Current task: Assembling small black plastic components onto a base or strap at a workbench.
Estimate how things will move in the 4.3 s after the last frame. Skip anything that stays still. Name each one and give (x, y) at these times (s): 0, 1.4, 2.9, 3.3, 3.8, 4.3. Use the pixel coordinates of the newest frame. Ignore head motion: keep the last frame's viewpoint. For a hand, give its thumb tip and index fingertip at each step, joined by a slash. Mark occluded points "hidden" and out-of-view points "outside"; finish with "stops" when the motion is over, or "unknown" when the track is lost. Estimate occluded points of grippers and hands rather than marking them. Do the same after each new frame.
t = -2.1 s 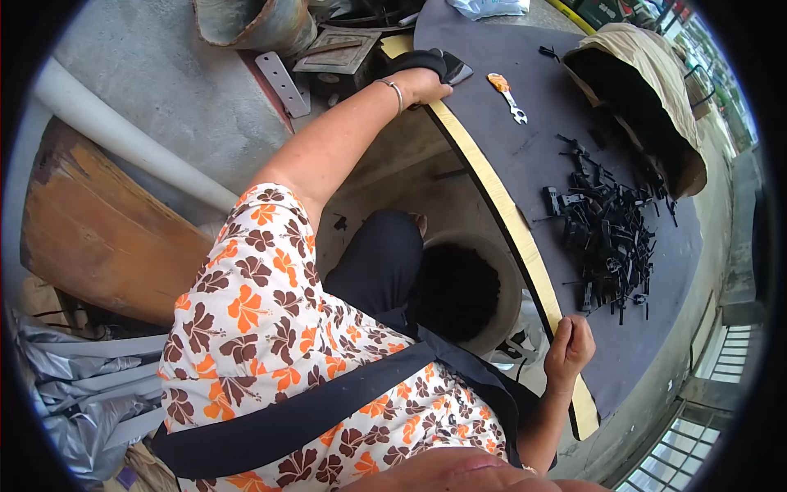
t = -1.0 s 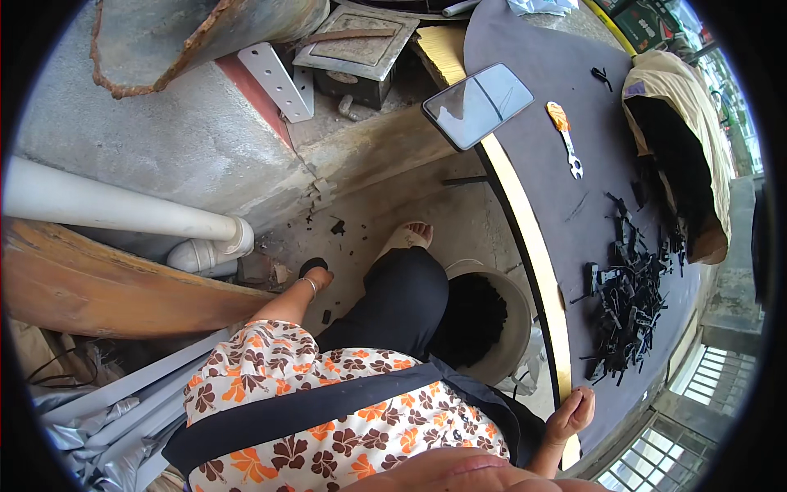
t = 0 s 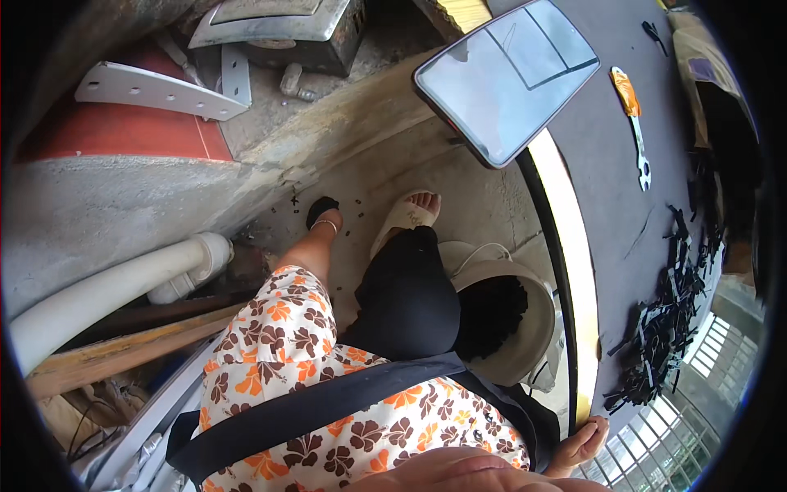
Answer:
black plastic clip with stems: hidden hidden (612, 412) (611, 427) (584, 417) (566, 422)
left hand: (340, 210)/(337, 207) (405, 261)/(404, 241) (623, 411)/(609, 415) (603, 438)/(617, 426) (576, 426)/(581, 416) (561, 428)/(568, 421)
right hand: (590, 423)/(586, 421) (591, 398)/(599, 393) (607, 417)/(624, 406) (598, 426)/(618, 425) (599, 419)/(594, 408) (569, 424)/(560, 424)

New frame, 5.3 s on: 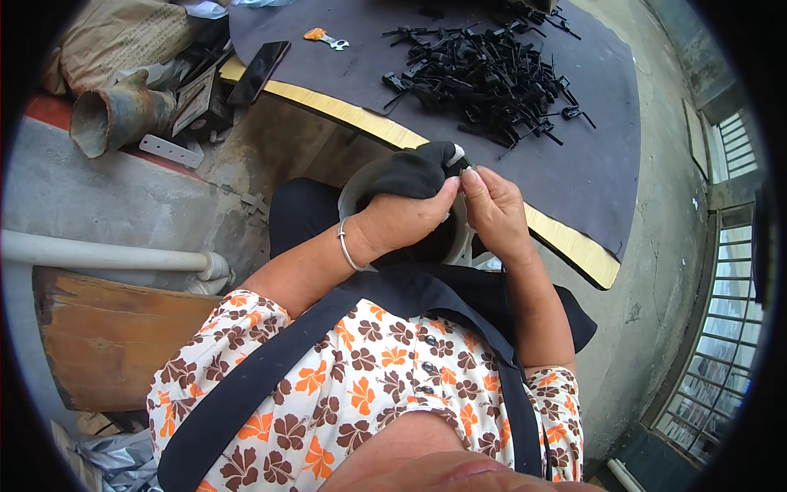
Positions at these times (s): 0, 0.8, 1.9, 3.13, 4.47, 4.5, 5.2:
black plastic clip with stems: (459, 167) (448, 171) (447, 156) (444, 172) hidden hidden hidden
black plastic clip with stems: hidden hidden hidden hidden (500, 140) (499, 140) (479, 140)
left hand: (453, 179)/(457, 164) (440, 183)/(445, 165) (455, 173)/(452, 163) (435, 173)/(457, 153) (451, 166)/(463, 141) (455, 161)/(466, 136) (470, 141)/(475, 125)
right hand: (465, 170)/(464, 197) (449, 173)/(443, 199) (471, 173)/(467, 162) (469, 210)/(468, 200) (502, 144)/(508, 141) (501, 144)/(507, 142) (476, 171)/(483, 157)

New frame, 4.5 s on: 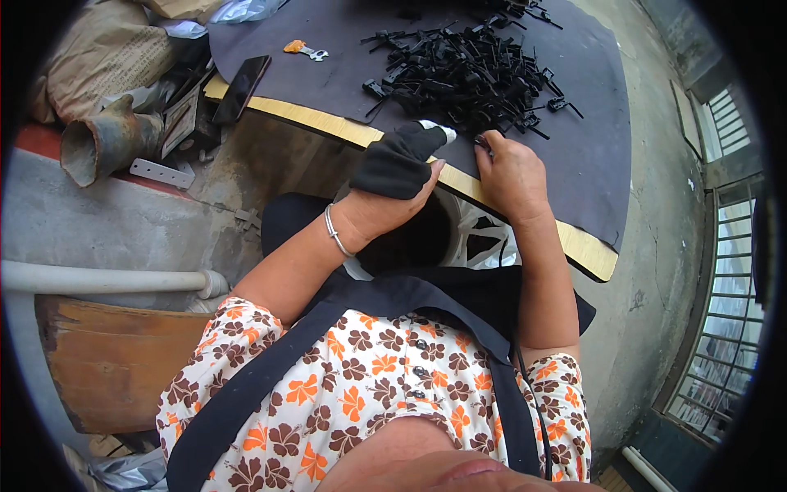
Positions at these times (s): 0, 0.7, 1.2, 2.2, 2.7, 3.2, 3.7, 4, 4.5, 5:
black plastic clip with stems: (482, 140) (460, 142) (467, 170) (460, 169) (444, 156) (432, 147) (444, 170) (450, 176) hidden hidden
black plastic clip with stems: hidden hidden hidden hidden hidden hidden (492, 131) (492, 131) (494, 136) (460, 160)
left hand: (438, 166)/(447, 140) (452, 145)/(456, 127) (467, 199)/(489, 157) (454, 181)/(465, 150) (451, 172)/(456, 144) (436, 156)/(445, 128) (447, 183)/(453, 172) (448, 192)/(455, 181) (432, 171)/(432, 160) (457, 161)/(456, 162)
right hand: (484, 144)/(490, 141) (459, 174)/(465, 160) (467, 170)/(477, 175) (461, 171)/(463, 188) (466, 167)/(459, 168) (469, 190)/(467, 183) (461, 182)/(469, 194) (453, 178)/(453, 190) (504, 146)/(504, 133) (479, 168)/(485, 158)

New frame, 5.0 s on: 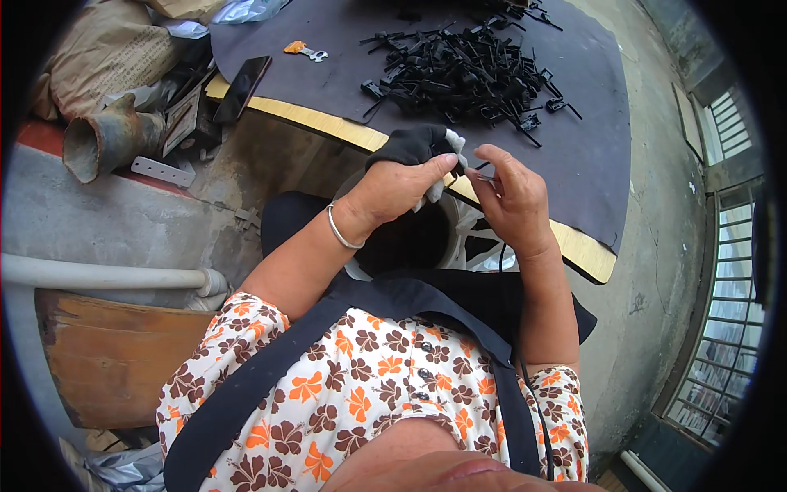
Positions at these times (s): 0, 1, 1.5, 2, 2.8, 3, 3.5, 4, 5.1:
black plastic clip with stems: (455, 162) (448, 162) (452, 175) (429, 144) (450, 172) (441, 171) (442, 176) hidden hidden
black plastic clip with stems: hidden hidden hidden hidden hidden hidden hidden (504, 139) (457, 167)
left hand: (453, 164)/(452, 164) (450, 182)/(454, 165) (440, 183)/(454, 162) (434, 157)/(447, 129) (445, 190)/(448, 185) (440, 191)/(448, 185) (435, 200)/(438, 198) (435, 170)/(448, 148) (452, 181)/(459, 159)
right hand: (475, 171)/(481, 160) (458, 174)/(467, 191) (451, 171)/(445, 191) (459, 186)/(460, 179) (449, 177)/(453, 193) (443, 171)/(447, 188) (442, 179)/(448, 202) (503, 157)/(506, 152) (467, 174)/(477, 184)

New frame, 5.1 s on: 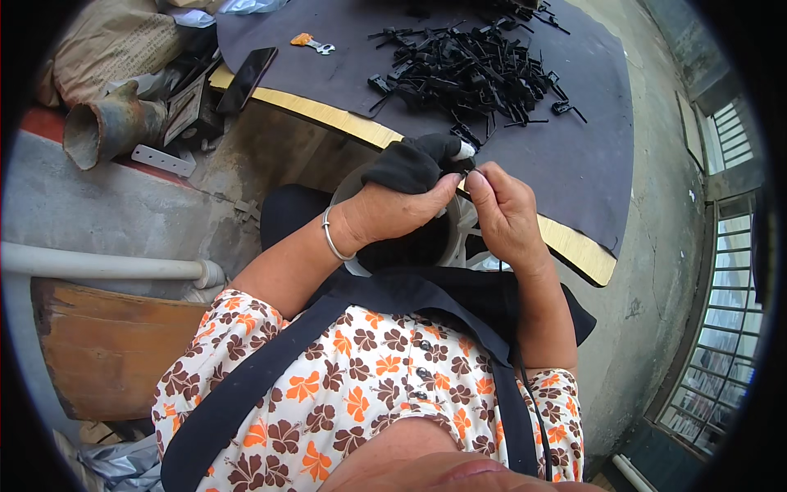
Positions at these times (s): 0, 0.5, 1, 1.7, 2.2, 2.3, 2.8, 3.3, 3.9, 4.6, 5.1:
black plastic clip with stems: (462, 166) (449, 157) (455, 171) hidden hidden hidden hidden hidden hidden hidden hidden
black plastic clip with stems: (466, 134) (466, 134) (466, 134) (471, 137) (444, 150) (443, 148) (474, 177) (458, 171) (434, 144) (449, 167) hidden
left hand: (457, 179)/(465, 158) (459, 167)/(458, 159) (451, 187)/(463, 165) (430, 163)/(420, 159) (448, 156)/(448, 144) (452, 157)/(453, 149) (462, 196)/(470, 187) (450, 186)/(462, 161) (437, 159)/(452, 123) (445, 186)/(451, 181) (429, 165)/(433, 150)
right hand: (473, 173)/(482, 183) (465, 178)/(465, 170) (464, 182)/(468, 184) (487, 153)/(490, 142) (466, 181)/(462, 167) (462, 188)/(452, 173) (460, 173)/(479, 175) (458, 174)/(466, 189) (460, 188)/(459, 180) (449, 172)/(454, 189) (490, 138)/(502, 140)

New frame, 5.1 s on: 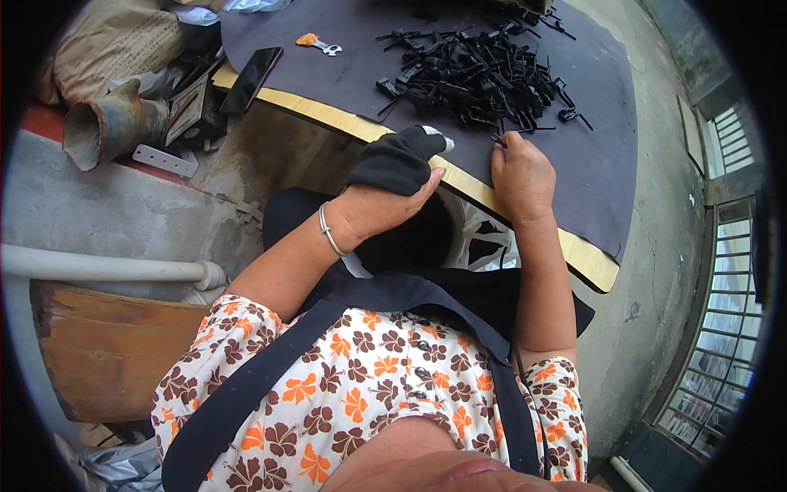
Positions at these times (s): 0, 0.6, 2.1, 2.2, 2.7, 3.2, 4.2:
black plastic clip with stems: (500, 138) (468, 159) (452, 164) (459, 174) (446, 178) hidden hidden
black plastic clip with stems: hidden hidden hidden hidden hidden (431, 110) (470, 181)
left hand: (436, 172)/(440, 156) (477, 174)/(482, 145) (446, 176)/(460, 152) (459, 187)/(477, 166) (443, 197)/(448, 183) (428, 116)/(419, 102) (450, 172)/(463, 177)
right hand: (496, 145)/(508, 147) (496, 165)/(500, 160) (475, 179)/(478, 174) (467, 185)/(476, 181) (446, 180)/(453, 202) (473, 164)/(486, 184) (470, 186)/(472, 176)

